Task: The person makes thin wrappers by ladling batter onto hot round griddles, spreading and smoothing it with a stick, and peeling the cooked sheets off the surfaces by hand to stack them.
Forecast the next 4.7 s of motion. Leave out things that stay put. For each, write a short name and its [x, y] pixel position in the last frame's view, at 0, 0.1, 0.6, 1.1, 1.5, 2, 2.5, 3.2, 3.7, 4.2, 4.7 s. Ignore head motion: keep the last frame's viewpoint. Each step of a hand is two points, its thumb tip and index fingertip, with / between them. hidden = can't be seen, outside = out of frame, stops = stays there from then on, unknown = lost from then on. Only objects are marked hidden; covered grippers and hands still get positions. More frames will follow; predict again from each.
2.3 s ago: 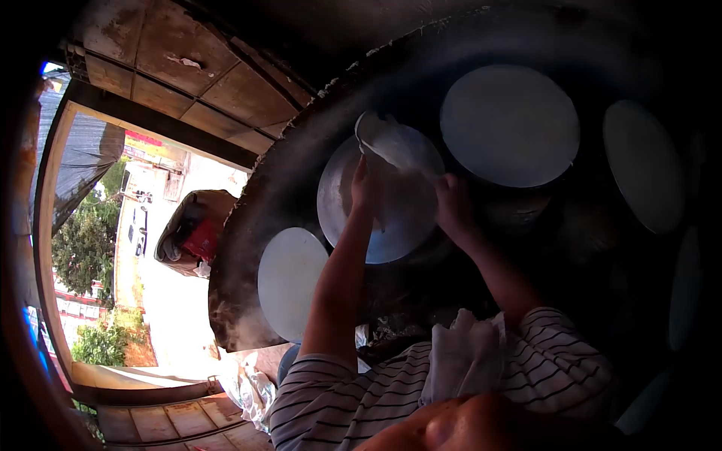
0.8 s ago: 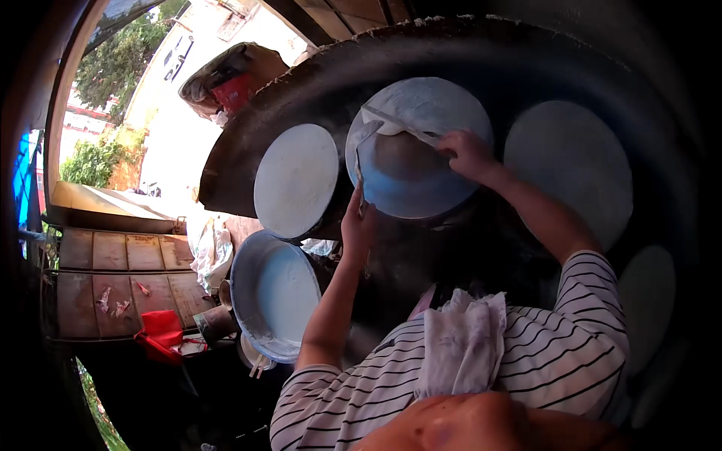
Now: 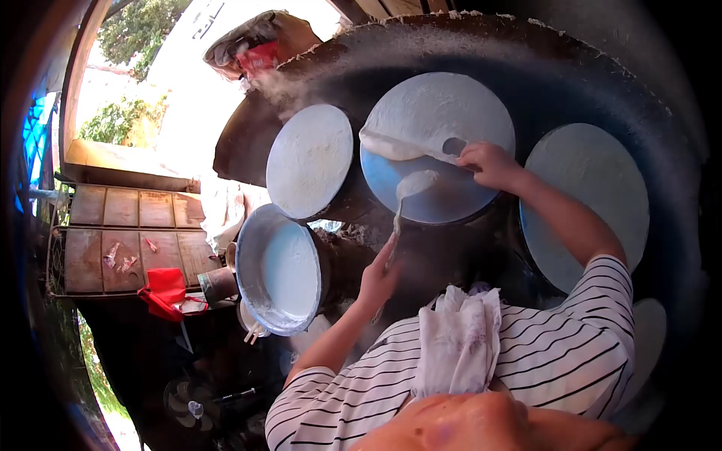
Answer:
metal ladle: [400, 203] [401, 205] [394, 203] [373, 205] [268, 223] [215, 235] [243, 229] [364, 184] [484, 163] [403, 148] [394, 185]
long wooden spreading stick: [423, 151] [420, 147] [418, 149] [476, 157] [374, 198] [393, 229] [433, 235] [491, 162] [483, 174] [462, 184] [411, 181]
left hand: [400, 264]/[394, 235] [400, 265]/[393, 236] [394, 270]/[385, 242] [385, 272]/[374, 245] [303, 277]/[278, 250] [251, 281]/[232, 254] [275, 282]/[260, 252] [376, 260]/[362, 217] [454, 197]/[469, 170] [396, 155]/[385, 170] [407, 194]/[400, 201]
right hand: [475, 165]/[461, 161] [477, 158]/[463, 153] [485, 161]/[468, 152] [513, 197]/[501, 185] [398, 242]/[399, 226] [383, 251]/[391, 244] [431, 275]/[439, 262] [504, 207]/[506, 193] [501, 228]/[503, 213] [487, 226]/[488, 213] [432, 237]/[439, 224]

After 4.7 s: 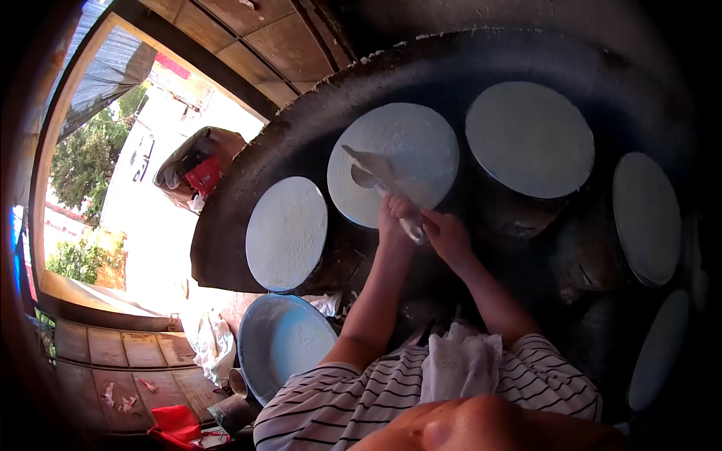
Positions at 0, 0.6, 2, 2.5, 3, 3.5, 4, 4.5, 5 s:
metal ladle: [375, 186] [228, 318] hidden hidden hidden hidden hidden hidden hidden
long wooden spreading stick: [386, 183] [413, 249] [660, 228] hidden hidden [697, 271] [701, 248] hidden hidden
thin round wrapper: [646, 218] [646, 218] [654, 220] [671, 207] [683, 210] [661, 229] [653, 228] hidden outside
left hand: [389, 189]/[386, 196] [234, 333]/[237, 348] [635, 251]/[639, 242] [683, 190]/[683, 185] [698, 233]/[702, 235] [649, 253]/[653, 251] [636, 273]/[643, 272] [617, 434]/[615, 442] outside
right hand: [427, 221]/[426, 208] [447, 251]/[448, 240] [663, 275]/[663, 267] [703, 227]/[703, 227] [696, 281]/[697, 279] [675, 300]/[668, 313] [676, 280]/[668, 286] unknown

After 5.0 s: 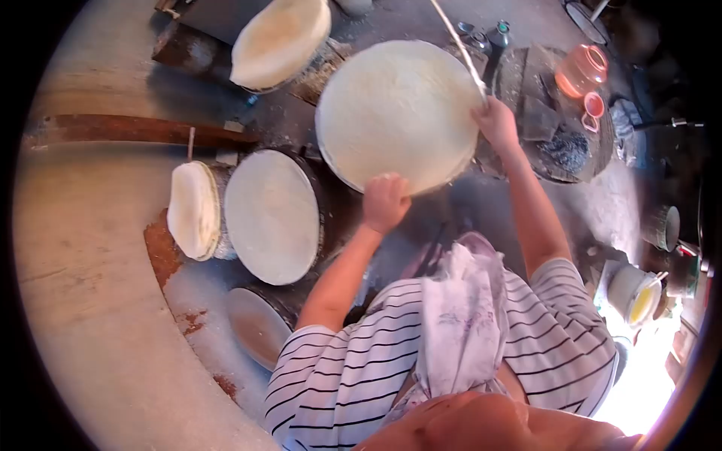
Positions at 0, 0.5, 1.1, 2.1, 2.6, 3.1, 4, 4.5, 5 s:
metal ladle: hidden hidden hidden hidden [520, 429] [540, 410] [547, 434] hidden outside
long wooden spreading stick: [464, 54] [572, 100] [524, 42] [421, 52] [506, 299] [508, 424] [533, 416] outside outside
thin round wrapper: [398, 116] [387, 90] outside [275, 42] stops
thin round wrapper: [384, 121] [409, 113] outside hidden hidden hidden hidden hidden hidden
left hand: [403, 197]/[406, 183] [372, 137]/[365, 134] [189, 6]/[193, 12] [244, 94]/[234, 99] [454, 363]/[444, 373] [524, 396]/[527, 392] [539, 413]/[539, 413] unknown
right hand: [474, 111]/[485, 113] [545, 151]/[550, 160] [508, 92]/[514, 100] [477, 78]/[469, 65] [410, 319]/[399, 321] [493, 419]/[494, 418] [529, 417]/[529, 414] outside [516, 449]/[518, 450]

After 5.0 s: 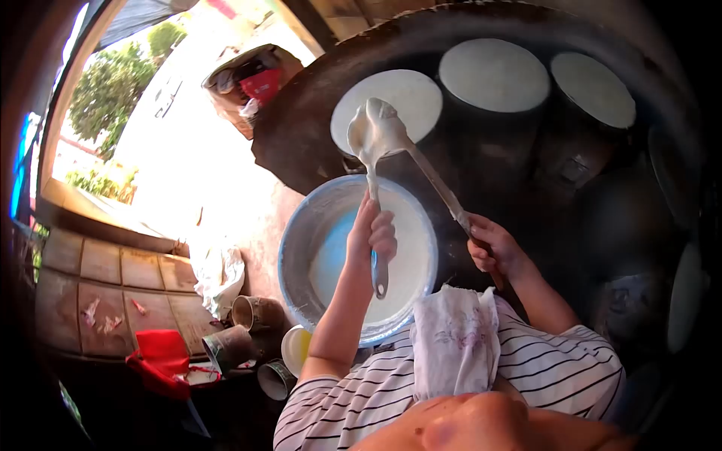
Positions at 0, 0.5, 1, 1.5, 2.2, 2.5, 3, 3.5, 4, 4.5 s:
metal ladle: [371, 169] hidden hidden hidden [693, 148] [689, 137] hidden hidden hidden [694, 175]
long wooden spreading stick: [438, 183] [662, 186] [684, 235] [694, 210] [694, 189] [693, 184] [691, 174] [691, 192] [688, 178] [689, 165]
left hand: [368, 204]/[365, 223] [687, 157]/[682, 160] [697, 196]/[696, 197] [688, 177]/[689, 170] [671, 151]/[675, 145] [668, 145]/[667, 137] [678, 140]/[676, 143] [686, 162]/[689, 169] [688, 167]/[683, 153] [668, 203]/[669, 181]
right hand: [476, 228]/[459, 218] [637, 236]/[650, 226] [671, 243]/[675, 243] [680, 226]/[685, 221] [684, 214]/[687, 207] [684, 208]/[686, 202] [687, 199]/[687, 191] [689, 230]/[691, 221] [694, 209]/[693, 200] [691, 197]/[690, 187]

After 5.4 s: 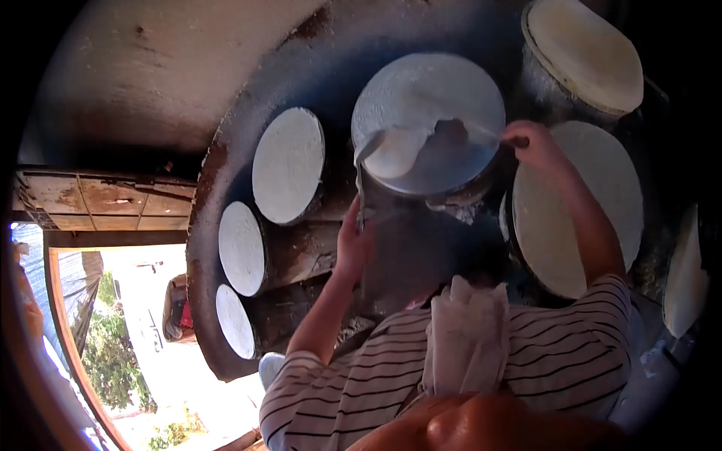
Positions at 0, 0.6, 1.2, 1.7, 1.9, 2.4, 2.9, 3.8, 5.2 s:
metal ladle: [360, 169] [249, 200] [238, 214] [307, 179] [362, 158] [391, 135] [384, 173] [388, 398] [612, 392]
long wooden spreading stick: [472, 126] [355, 168] [379, 204] [422, 211] [468, 167] [499, 172] [441, 205] [447, 330] [577, 418]
left hand: [377, 219]/[363, 194] [261, 231]/[258, 207] [256, 251]/[250, 222] [317, 226]/[314, 189] [366, 207]/[364, 169] [389, 153]/[389, 151] [399, 183]/[393, 192] [364, 399]/[378, 390] [599, 397]/[611, 388]
right hand: [516, 156]/[502, 143] [352, 193]/[361, 187] [385, 239]/[390, 228] [436, 247]/[440, 233] [471, 217]/[474, 203] [497, 209]/[500, 195] [445, 243]/[448, 230] [443, 367]/[455, 358] [539, 423]/[549, 422]

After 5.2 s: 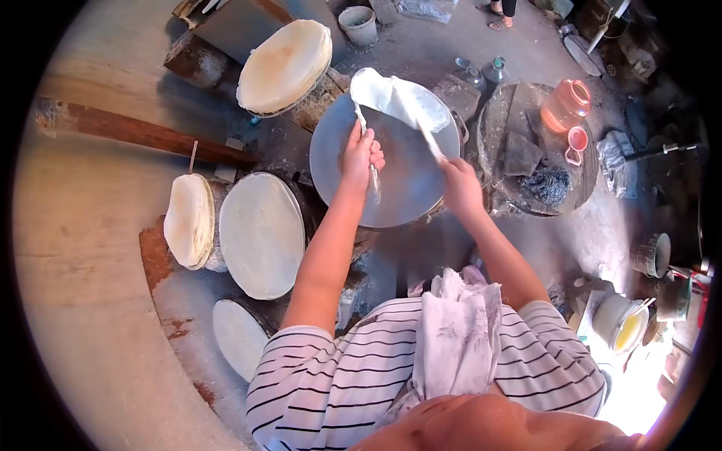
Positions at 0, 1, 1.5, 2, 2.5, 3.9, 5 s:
metal ladle: [361, 115] [320, 165] [345, 200] [382, 197] [396, 221] [289, 309] [389, 205]
long wooden spreading stick: [423, 126] [390, 111] [401, 102] [367, 91] [380, 153] [401, 236] [449, 161]
left hand: [371, 131]/[363, 118] [346, 192]/[328, 178] [385, 224]/[357, 214] [416, 238]/[393, 228] [425, 261]/[401, 248] [329, 343]/[300, 320] [424, 258]/[395, 232]
right hand: [453, 178]/[446, 164] [436, 146]/[424, 136] [431, 116]/[417, 114] [418, 103]/[405, 99] [427, 124]/[413, 126] [405, 259]/[406, 247] [490, 196]/[479, 186]

